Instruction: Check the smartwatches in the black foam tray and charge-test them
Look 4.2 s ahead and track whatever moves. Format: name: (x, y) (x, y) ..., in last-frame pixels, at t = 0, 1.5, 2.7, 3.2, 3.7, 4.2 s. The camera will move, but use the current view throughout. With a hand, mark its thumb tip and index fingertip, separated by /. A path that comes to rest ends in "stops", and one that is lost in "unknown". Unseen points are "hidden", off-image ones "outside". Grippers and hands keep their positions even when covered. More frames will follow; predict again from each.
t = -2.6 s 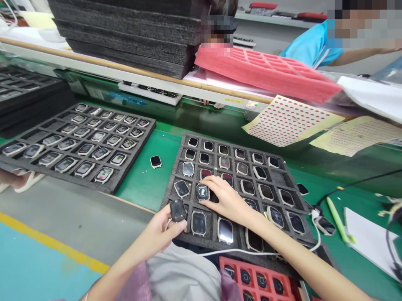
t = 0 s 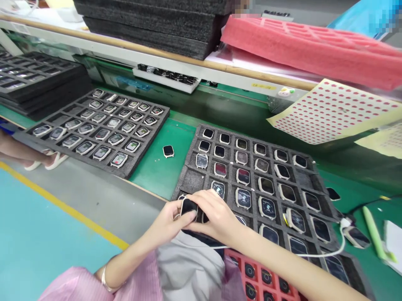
silver smartwatch: (190, 210) (192, 214) (195, 183) stops
silver smartwatch: (182, 199) (182, 199) (177, 209) (190, 218) (185, 215) (184, 215)
right hand: (184, 224)/(186, 200) (201, 224)/(186, 203) (183, 214)/(185, 212) (195, 230)/(187, 208) (188, 225)/(182, 205) (188, 224)/(181, 205)

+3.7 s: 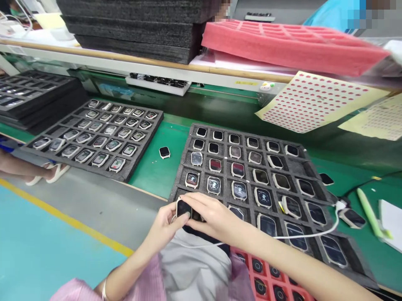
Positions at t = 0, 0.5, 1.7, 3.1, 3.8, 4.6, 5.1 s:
silver smartwatch: (184, 211) (183, 210) (190, 226) (198, 213) (197, 215) (216, 202) (205, 206)
left hand: (191, 212)/(194, 204) (190, 213)/(194, 208) (192, 228)/(191, 235) (196, 228)/(200, 221) (198, 224)/(195, 224) (220, 196)/(212, 203) (206, 213)/(198, 215)
right hand: (187, 219)/(179, 200) (186, 218)/(178, 200) (198, 234)/(187, 213) (201, 227)/(191, 203) (197, 226)/(189, 205) (109, 268)/(105, 253) (172, 273)/(167, 245)

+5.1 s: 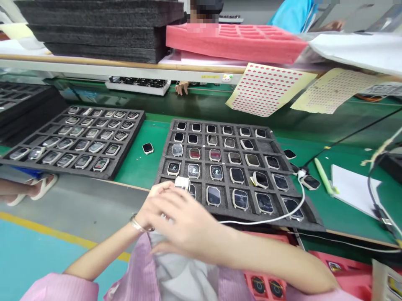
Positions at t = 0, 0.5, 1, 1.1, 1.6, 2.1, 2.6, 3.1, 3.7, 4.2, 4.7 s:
black charging dock with white cable: hidden hidden hidden hidden (183, 209) (179, 208) (184, 193) hidden hidden hidden hidden
silver smartwatch: (182, 184) (190, 197) (189, 199) (190, 200) (192, 182) (168, 188) stops
silver smartwatch: (192, 191) hidden hidden hidden hidden (190, 190) (194, 190) (191, 194) (188, 198) stops
left hand: (183, 189)/(177, 193) (188, 196)/(191, 200) (188, 201)/(186, 207) (190, 201)/(187, 207) (186, 217)/(186, 219) (181, 215)/(183, 215) (190, 207)/(191, 199) (197, 198)/(196, 197) (193, 201)/(192, 201) (193, 203)/(189, 205) (193, 203)/(190, 206)
right hand: (151, 237)/(147, 217) (196, 191)/(185, 182) (192, 211)/(186, 182) (192, 208)/(186, 182) (187, 191)/(185, 175) (192, 197)/(190, 190) (196, 198)/(189, 179) (196, 200)/(184, 186) (192, 209)/(183, 188) stops

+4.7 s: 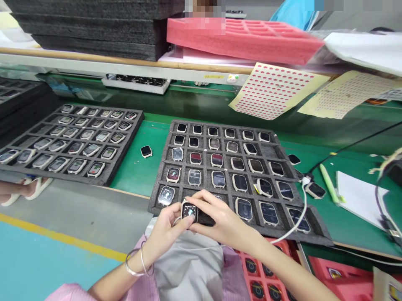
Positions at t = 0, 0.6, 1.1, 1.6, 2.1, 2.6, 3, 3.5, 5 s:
black charging dock with white cable: hidden (187, 228) (207, 195) (206, 195) (205, 194) (195, 197) (197, 211) (195, 212) hidden
silver smartwatch: (189, 212) (194, 203) (195, 202) stops
silver smartwatch: hidden hidden (222, 207) (223, 205) (246, 193) (235, 201) (229, 222) (225, 236) (210, 205)
left hand: (194, 215)/(190, 218) (188, 242)/(195, 222) (218, 209)/(217, 198) (230, 221)/(228, 207) (211, 198)/(211, 205) (215, 207)/(206, 202) (219, 218)/(208, 212) (217, 229)/(200, 211) (218, 210)/(216, 211)
right hand: (192, 224)/(183, 199) (199, 214)/(193, 194) (220, 214)/(218, 204) (222, 213)/(214, 196) (242, 194)/(235, 182) (235, 198)/(224, 192) (230, 228)/(214, 208) (236, 254)/(213, 218) (209, 217)/(201, 196)

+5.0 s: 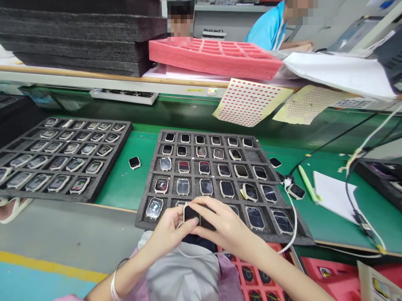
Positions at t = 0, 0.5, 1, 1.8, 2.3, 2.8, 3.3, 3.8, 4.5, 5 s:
black charging dock with white cable: hidden hidden hidden (200, 214) (215, 214) hidden hidden hidden hidden (215, 218)
silver smartwatch: (192, 215) (192, 217) (192, 215) (209, 218) stops
silver smartwatch: (232, 212) (232, 212) (234, 214) (237, 217) (235, 224) (218, 216) (219, 222) (219, 222) (218, 223) (240, 217)
left hand: (202, 218)/(202, 219) (202, 219)/(197, 226) (203, 218)/(199, 225) (213, 230)/(212, 215) (229, 237)/(227, 216) (223, 222)/(225, 211) (223, 225)/(225, 221) (224, 226)/(225, 223) (224, 226)/(227, 219) (231, 237)/(224, 223)

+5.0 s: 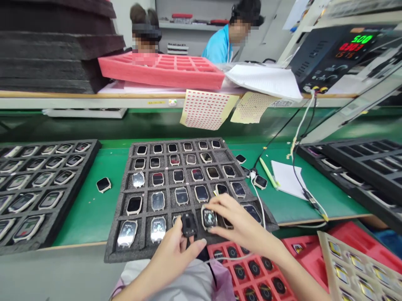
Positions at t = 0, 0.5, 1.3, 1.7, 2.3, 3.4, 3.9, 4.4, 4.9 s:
black charging dock with white cable: (189, 224) (215, 218) hidden hidden hidden (228, 221) hidden hidden hidden
silver smartwatch: (228, 215) (229, 216) (212, 225) (213, 230) (214, 230) (237, 220) hidden hidden hidden
silver smartwatch: (252, 213) (252, 213) (252, 213) (252, 213) (252, 213) (254, 214) (226, 223) (229, 231) (230, 233)
left hand: (203, 240)/(198, 227) (229, 233)/(224, 222) (221, 229)/(221, 221) (220, 232)/(221, 227) (223, 235)/(224, 228) (239, 244)/(238, 226) (239, 234)/(238, 220) (239, 238)/(241, 229) (241, 239)/(240, 235)
right hand: (210, 229)/(201, 209) (232, 222)/(223, 207) (214, 235)/(207, 217) (215, 238)/(208, 218) (217, 241)/(209, 218) (252, 222)/(244, 204) (231, 235)/(220, 214) (232, 241)/(222, 218) (232, 243)/(222, 219)

